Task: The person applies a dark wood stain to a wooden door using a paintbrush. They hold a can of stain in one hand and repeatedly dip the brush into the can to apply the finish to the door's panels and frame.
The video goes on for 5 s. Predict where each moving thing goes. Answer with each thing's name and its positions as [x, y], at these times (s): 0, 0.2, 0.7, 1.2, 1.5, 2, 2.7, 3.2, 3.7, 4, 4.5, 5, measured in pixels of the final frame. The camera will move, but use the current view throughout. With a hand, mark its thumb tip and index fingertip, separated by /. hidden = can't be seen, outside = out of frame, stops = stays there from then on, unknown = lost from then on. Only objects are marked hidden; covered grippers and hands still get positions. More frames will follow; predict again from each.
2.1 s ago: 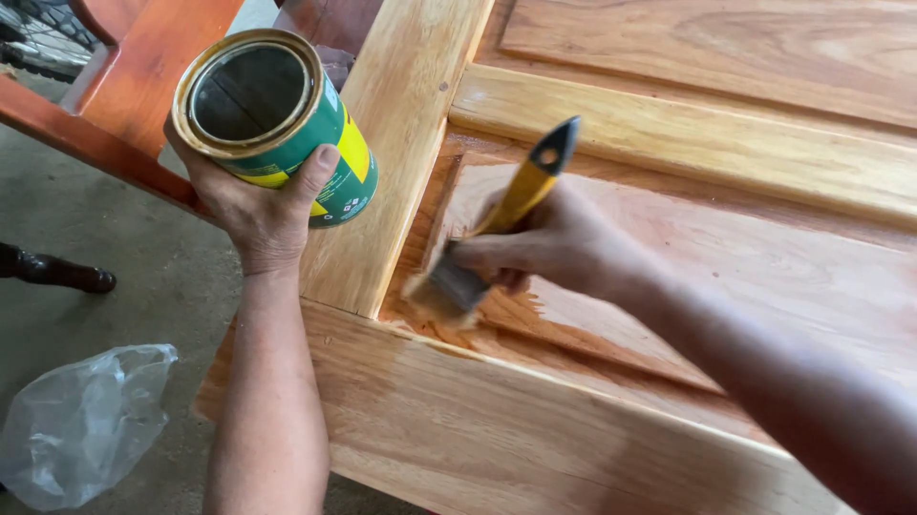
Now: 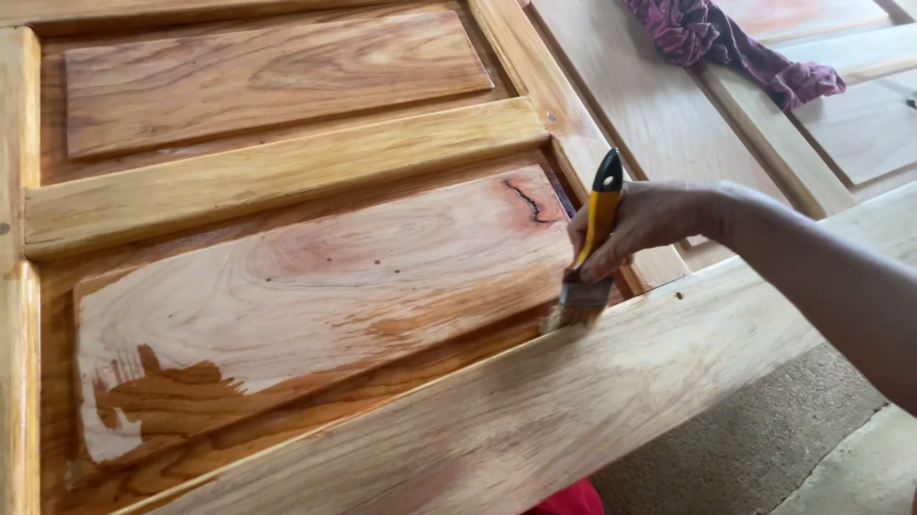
paintbrush with yellow and black handle: [596, 240] [632, 233] [535, 282] [347, 335] [189, 379] [13, 445] [423, 350] outside outside outside [10, 135] [121, 168]
right hand: [585, 275]/[589, 270] [622, 272]/[628, 259] [544, 326]/[546, 295] [355, 389]/[367, 362] [193, 443]/[198, 410] outside [395, 383]/[386, 364] outside outside outside outside [103, 185]/[115, 178]

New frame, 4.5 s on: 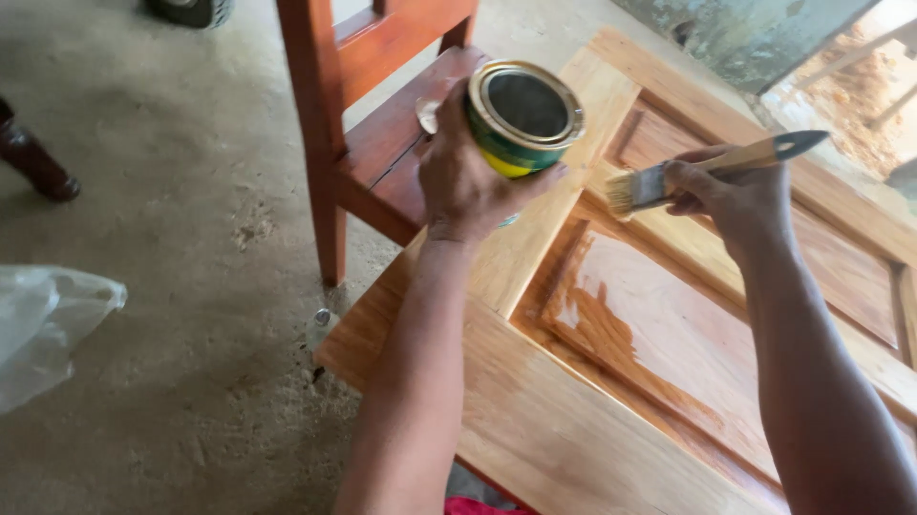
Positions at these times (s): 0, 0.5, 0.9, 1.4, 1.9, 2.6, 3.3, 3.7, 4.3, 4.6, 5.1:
green and yellow stain can: [519, 129] [511, 134] [513, 144] [508, 147] [486, 154] [516, 153] [503, 149] [492, 157] [503, 147] [501, 142] [511, 141]
paintbrush with yellow and black handle: [714, 169] [683, 204] [756, 260] [836, 319] outside [829, 285] outside outside [750, 293] [629, 231] [664, 252]
left hand: [556, 163]/[467, 77] [556, 161]/[476, 76] [556, 168]/[482, 83] [543, 172]/[480, 98] [509, 165]/[488, 127] [546, 176]/[505, 110] [526, 172]/[495, 129] [519, 174]/[483, 127] [537, 175]/[473, 102] [533, 173]/[477, 100] [540, 173]/[489, 95]
right hand: [673, 166]/[676, 161] [672, 206]/[664, 203] [734, 266]/[732, 263] [809, 330]/[818, 322] [898, 396]/[907, 394] [825, 297]/[802, 281] [896, 377]/[891, 370] outside [744, 309]/[756, 312] [641, 237]/[642, 251] [652, 256]/[658, 257]

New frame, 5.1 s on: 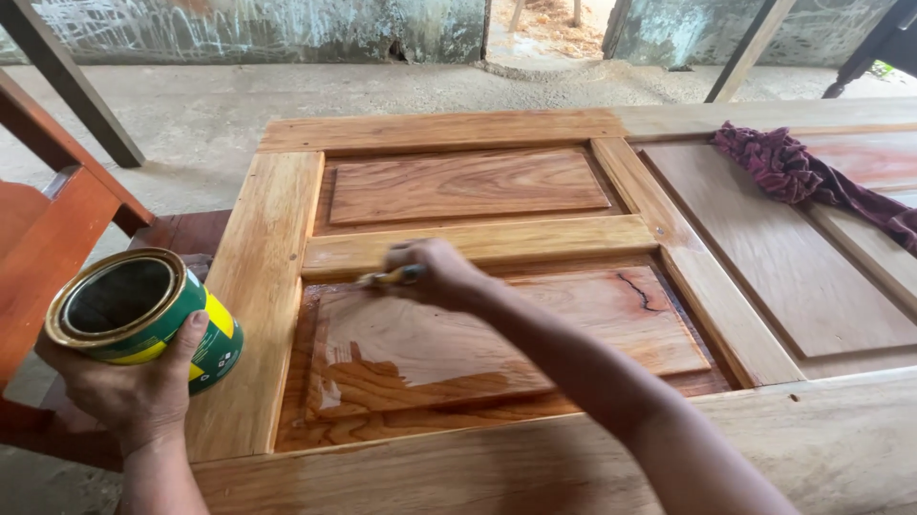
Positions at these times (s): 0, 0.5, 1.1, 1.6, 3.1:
paintbrush with yellow and black handle: [390, 278] [572, 210] [485, 212] [542, 206] [334, 206]
left hand: [201, 321]/[80, 308] [200, 319]/[78, 312] [194, 321]/[70, 308] [197, 320]/[69, 310] [199, 309]/[56, 304]
right hand: [382, 288]/[390, 283] [549, 232]/[558, 223] [486, 223]/[487, 210] [541, 216]/[548, 205] [338, 218]/[343, 210]

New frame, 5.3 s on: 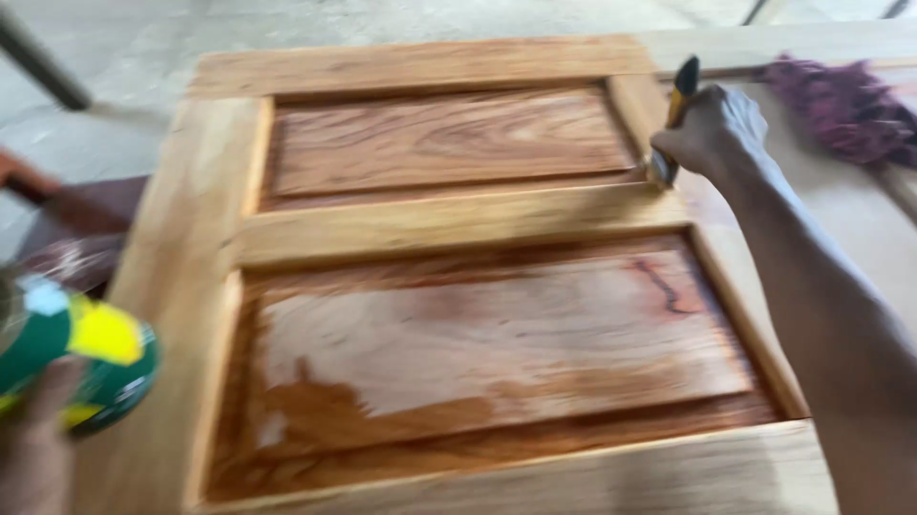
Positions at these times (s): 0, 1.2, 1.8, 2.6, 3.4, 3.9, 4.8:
green and yellow stain can: [69, 358] outside outside outside outside outside outside
paintbrush with yellow and black handle: [673, 123] [346, 276] [455, 289] [317, 289] [308, 299] [428, 412] outside
left hand: [99, 356]/[47, 325] [82, 375]/outside [79, 384]/outside [93, 374]/outside [93, 375]/outside [94, 373]/outside [96, 370]/outside
right hand: [655, 140]/[674, 130] [325, 269]/[340, 276] [432, 282]/[441, 287] [286, 292]/[301, 293] [304, 300]/[322, 310] [392, 418]/[412, 422] outside/[445, 514]

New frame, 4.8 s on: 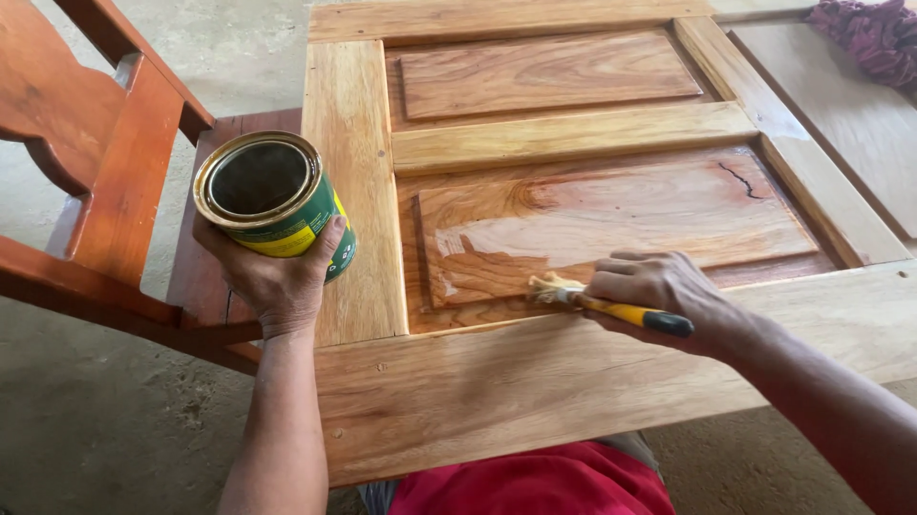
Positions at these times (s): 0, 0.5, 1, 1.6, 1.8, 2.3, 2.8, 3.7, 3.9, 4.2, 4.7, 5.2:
green and yellow stain can: [275, 205] [273, 203] [273, 202] [267, 202] [268, 199] [268, 199] [269, 200] [262, 199] [262, 198] [267, 209] [286, 214] [321, 209]
paintbrush with yellow and black handle: [609, 306] [541, 253] [491, 249] [490, 211] [514, 199] [509, 197] [597, 187] [482, 245] [539, 256] [532, 260] [792, 236] [580, 262]
left hand: [339, 220]/[217, 199] [339, 218]/[217, 198] [337, 217]/[214, 196] [337, 216]/[209, 197] [336, 217]/[210, 195] [334, 217]/[211, 194] [335, 219]/[212, 195] [331, 216]/[205, 192] [332, 216]/[209, 195] [330, 231]/[200, 200] [335, 232]/[223, 205] [362, 210]/[302, 183]
right hand: [588, 316]/[599, 305] [508, 267]/[513, 263] [466, 263]/[477, 260] [467, 218]/[481, 218] [494, 208]/[509, 206] [485, 201]/[498, 201] [573, 190]/[589, 191] [455, 252]/[472, 257] [505, 262]/[528, 267] [514, 266]/[527, 260] [742, 233]/[761, 236] [571, 270]/[586, 269]

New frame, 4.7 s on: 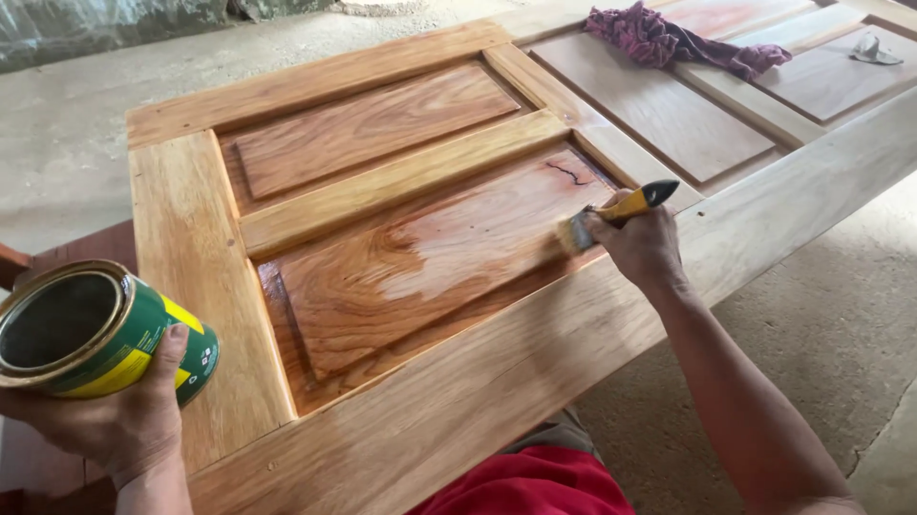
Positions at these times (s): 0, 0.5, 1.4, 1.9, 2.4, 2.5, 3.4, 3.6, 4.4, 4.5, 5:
green and yellow stain can: [107, 340] [148, 323] [174, 297] [171, 305] [179, 309] [178, 308] [147, 304] [142, 299] [168, 292] [181, 294] [251, 285]
paintbrush with yellow and black handle: [616, 215] [446, 291] [619, 199] [650, 184] [531, 245] [545, 228] [548, 253] [496, 272] [586, 219] [537, 241] [442, 149]
left hand: [180, 340]/[14, 357] [199, 309]/[118, 302] [228, 300]/[175, 279] [217, 306]/[174, 290] [216, 309]/[179, 292] [217, 309]/[179, 291] [226, 310]/[84, 295] [222, 308]/[88, 286] [249, 307]/[111, 291] [262, 307]/[122, 288] [303, 319]/[175, 273]
right hand: [579, 223]/[595, 221] [440, 301]/[453, 297] [602, 198]/[625, 204] [608, 193]/[619, 196] [508, 249]/[523, 254] [527, 236]/[533, 241] [531, 249]/[553, 256] [471, 276]/[491, 279] [568, 221]/[590, 234] [517, 243]/[536, 250] [388, 164]/[396, 171]

